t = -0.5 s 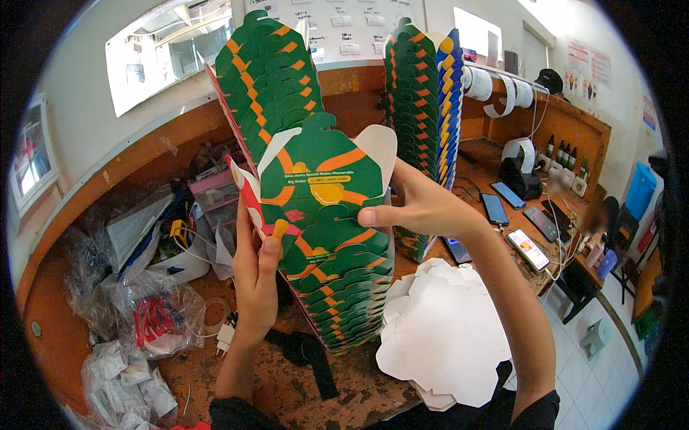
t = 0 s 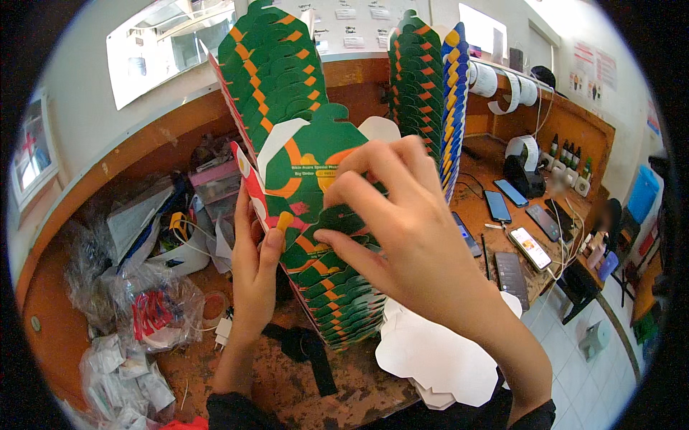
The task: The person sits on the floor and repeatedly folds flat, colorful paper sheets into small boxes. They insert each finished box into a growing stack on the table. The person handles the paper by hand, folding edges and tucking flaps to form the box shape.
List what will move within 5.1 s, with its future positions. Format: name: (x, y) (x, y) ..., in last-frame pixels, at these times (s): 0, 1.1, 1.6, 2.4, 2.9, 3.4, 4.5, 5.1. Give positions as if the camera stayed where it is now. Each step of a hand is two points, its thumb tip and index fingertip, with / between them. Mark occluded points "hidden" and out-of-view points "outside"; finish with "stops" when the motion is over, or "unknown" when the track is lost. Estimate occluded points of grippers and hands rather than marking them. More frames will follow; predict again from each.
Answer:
folded green patterned paper box: (310, 175) (300, 196) (307, 194) (287, 200) (367, 211) (367, 211) hidden hidden
colorful printed paper box sheet with white back: (436, 349) (436, 349) (436, 349) (436, 349) (484, 328) (582, 394) outside outside
left hand: (274, 227)/(247, 183) (237, 240)/(226, 184) (247, 229)/(244, 181) (240, 237)/(230, 192) (417, 381)/(428, 358) (529, 393)/(534, 356) (491, 416)/outside outside
right hand: (339, 232)/(350, 204) (364, 229)/(354, 146) (365, 218)/(357, 157) (396, 311)/(408, 252) (467, 390)/(464, 371) (601, 383)/(636, 351) outside outside

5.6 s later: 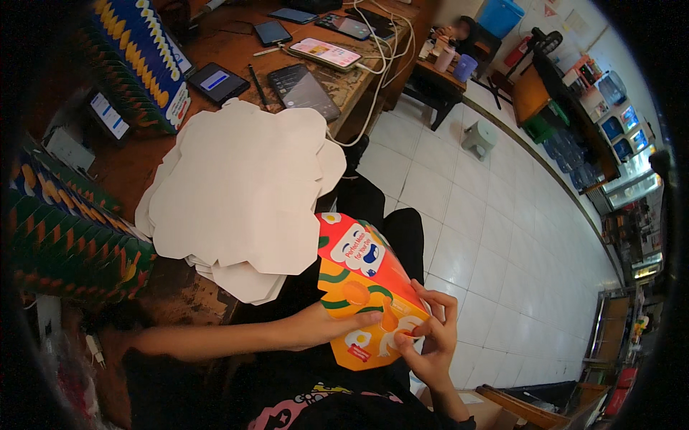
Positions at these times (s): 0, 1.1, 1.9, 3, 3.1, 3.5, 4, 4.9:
colorful printed paper box sheet with white back: (366, 292) (357, 300) (384, 303) (376, 320) (374, 323) (374, 327) (375, 330) (376, 278)
left hand: (378, 316)/(384, 300) (372, 329)/(379, 322) (374, 327)/(385, 309) (372, 319)/(380, 318) (375, 324)/(382, 321) (378, 329)/(384, 323) (381, 344)/(383, 343) (354, 277)/(388, 291)
right hand: (395, 334)/(413, 338) (380, 355)/(396, 317) (424, 281)/(447, 228) (412, 325)/(395, 313) (412, 332)/(391, 318) (413, 342)/(395, 328) (411, 345)/(410, 291) (393, 374)/(392, 362)

